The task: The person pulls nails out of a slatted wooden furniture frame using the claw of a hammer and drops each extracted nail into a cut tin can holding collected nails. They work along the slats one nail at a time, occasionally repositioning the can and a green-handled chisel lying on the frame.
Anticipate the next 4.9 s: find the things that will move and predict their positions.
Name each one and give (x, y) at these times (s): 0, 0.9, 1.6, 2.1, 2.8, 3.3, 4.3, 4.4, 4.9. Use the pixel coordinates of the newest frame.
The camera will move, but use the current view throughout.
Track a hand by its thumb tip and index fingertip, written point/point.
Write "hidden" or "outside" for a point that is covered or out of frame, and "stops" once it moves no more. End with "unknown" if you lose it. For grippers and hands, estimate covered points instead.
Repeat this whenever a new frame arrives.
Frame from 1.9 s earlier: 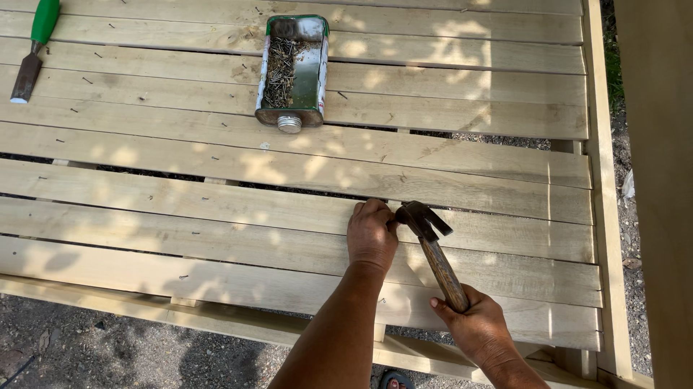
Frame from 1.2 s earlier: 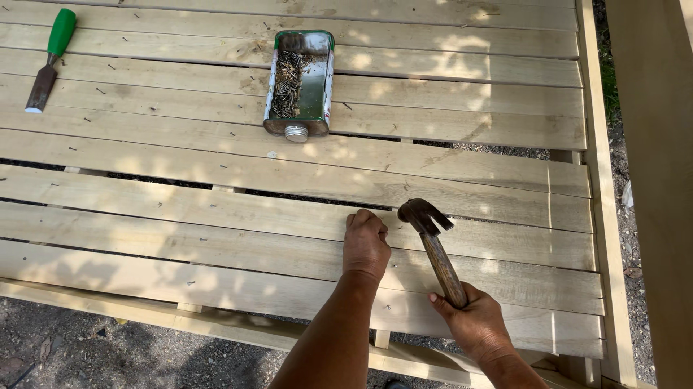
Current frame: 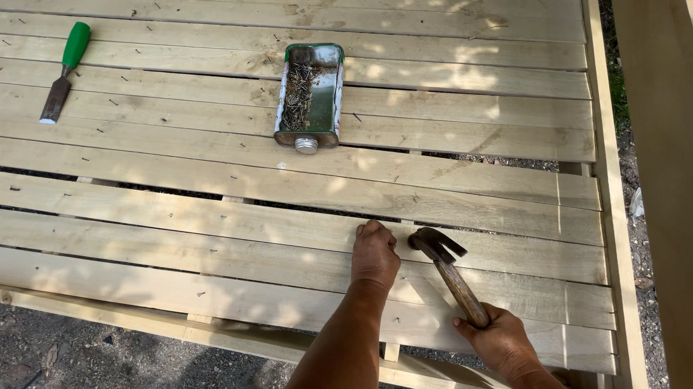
claw hammer with wooden handle: (450, 276) (448, 209) (455, 174) (446, 211) (445, 201) (453, 201) (451, 245) (450, 244) (441, 244)
cut green tin can of nails: (310, 96) (310, 96) (315, 94) (299, 76) stops
left hand: (388, 246)/(394, 246) (373, 213)/(376, 211) (383, 167)/(370, 140) (364, 149)/(349, 140) (366, 152)/(354, 141) (398, 177)/(401, 177) (406, 208)/(407, 206) stops
right hand: (455, 315)/(465, 319) (428, 254)/(441, 269) (432, 212)/(442, 229) (436, 247)/(447, 255) (433, 239)/(442, 253) (434, 237)/(447, 252) (444, 288)/(455, 305) (444, 287)/(454, 304) (444, 285)/(453, 298)

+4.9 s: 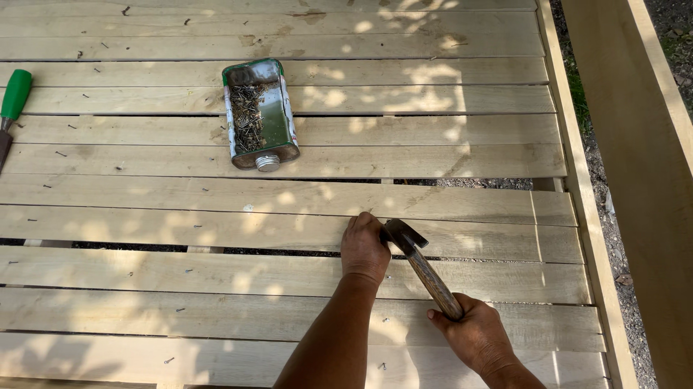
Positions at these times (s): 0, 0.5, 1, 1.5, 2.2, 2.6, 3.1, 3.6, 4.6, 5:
claw hammer with wooden handle: (423, 268) (428, 259) (427, 258) (416, 255) (423, 255) (421, 254) (415, 255) (410, 245) (399, 191) (434, 212)
left hand: (384, 235)/(385, 236) (370, 236)/(372, 236) (363, 239)/(368, 240) (362, 239)/(368, 238) (362, 237)/(367, 235) (360, 237)/(366, 234) (360, 236)/(365, 234) (363, 233)/(365, 231) (288, 160)/(270, 145) (284, 156)/(283, 152)
right hand: (430, 312)/(441, 324) (430, 303)/(441, 308) (435, 305)/(445, 311) (427, 303)/(437, 313) (425, 300)/(437, 304) (429, 297)/(441, 304) (433, 299)/(446, 307) (419, 288)/(433, 300) (393, 232)/(407, 243) (424, 248)/(438, 253)

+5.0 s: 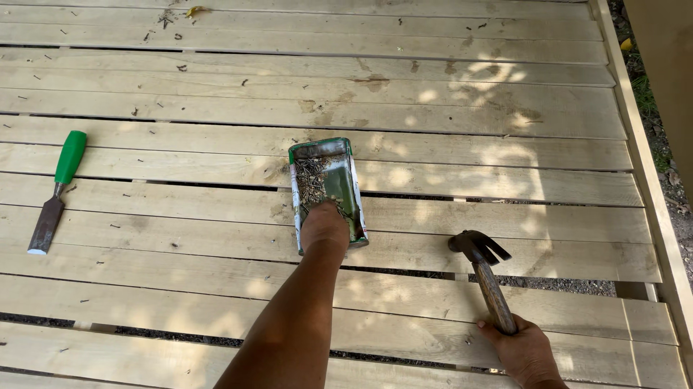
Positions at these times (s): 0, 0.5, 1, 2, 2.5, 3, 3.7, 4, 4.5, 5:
claw hammer with wooden handle: (487, 282) (486, 281) (483, 277) (491, 306) (487, 301) (490, 298) (484, 298) (481, 298) (482, 320) (492, 318)
left hand: (333, 218)/(330, 212) (336, 209)/(334, 209) (331, 211)/(333, 195) (444, 281)/(445, 282) (446, 286)/(446, 286) (438, 279)/(440, 280) stops
right hand: (479, 324)/(492, 327) (477, 323)/(490, 328) (475, 321)/(486, 330) (486, 356)/(498, 367) (482, 352)/(492, 365) (479, 346)/(494, 364) (478, 346)/(488, 361) (479, 350)/(490, 360) (490, 371)/(501, 384) (489, 366)/(499, 374)

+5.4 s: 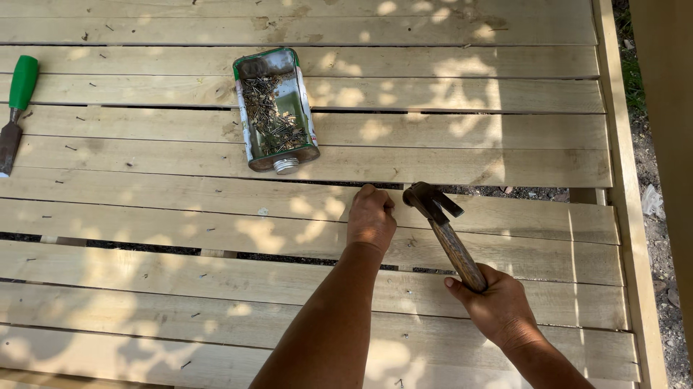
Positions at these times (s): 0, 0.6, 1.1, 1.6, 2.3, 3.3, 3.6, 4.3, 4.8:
claw hammer with wooden handle: (449, 238) (467, 242) (453, 239) (459, 233) (462, 228) (455, 240) (442, 215) (454, 190) (439, 172)
left hand: (385, 210)/(391, 209) (387, 210)/(393, 209) (388, 210)/(392, 208) (386, 214)/(393, 209) (383, 208)/(392, 206) (389, 213)/(394, 208) (391, 213)/(394, 206) (321, 135)/(309, 116) (315, 141)/(308, 136)
right hand: (447, 284)/(458, 289) (449, 282)/(460, 288) (452, 283)/(466, 282) (456, 277)/(467, 284) (455, 275)/(468, 281) (453, 283)/(466, 284) (432, 262)/(449, 274) (443, 235)/(456, 245) (435, 213)/(454, 218)

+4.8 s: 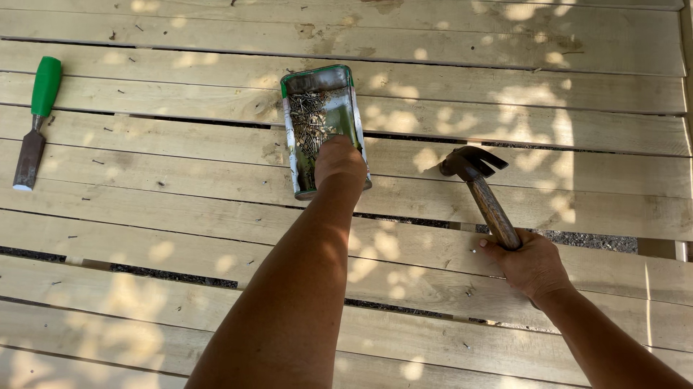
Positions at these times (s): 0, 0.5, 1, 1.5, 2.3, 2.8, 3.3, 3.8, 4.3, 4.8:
claw hammer with wooden handle: (484, 198) (487, 200) (491, 204) (486, 202) (515, 219) (504, 221) (500, 220) (497, 226) (501, 224) (492, 221)
left hand: (352, 157)/(344, 150) (356, 147)/(358, 146) (355, 154)/(360, 147) (345, 139)/(349, 133) (447, 196)/(448, 196) (446, 197)/(448, 198) (448, 198)/(448, 199) (446, 197)/(446, 196) stops
right hand: (480, 243)/(496, 247) (483, 246)/(495, 253) (485, 250)/(498, 260) (480, 247)/(491, 255) (504, 266)/(522, 283) (498, 265)/(509, 269) (495, 268)/(508, 280) (494, 270)/(506, 282) (496, 266)/(506, 276) (495, 267)/(507, 275)

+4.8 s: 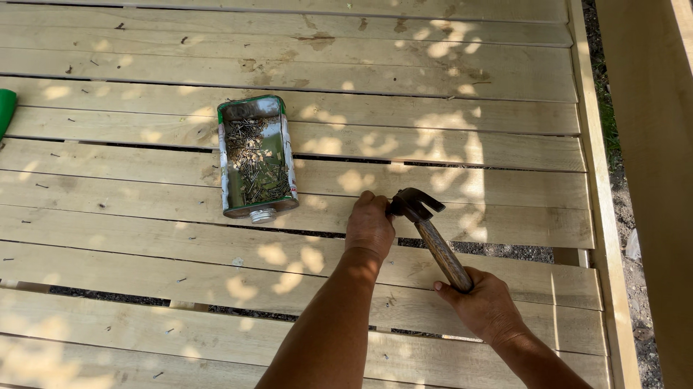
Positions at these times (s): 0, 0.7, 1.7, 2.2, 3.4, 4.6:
claw hammer with wooden handle: (433, 239) (439, 224) (434, 240) (433, 208) (437, 212) (421, 209)
left hand: (389, 215)/(389, 212) (371, 220)/(374, 218) (372, 216)/(375, 214) (365, 196)/(366, 195) (281, 171)/(285, 175) (261, 168)/(262, 156)
right hand: (436, 283)/(450, 291) (427, 270)/(441, 282) (428, 287)/(442, 298) (425, 251)/(434, 262) (431, 255)/(443, 268) (418, 252)/(429, 267)

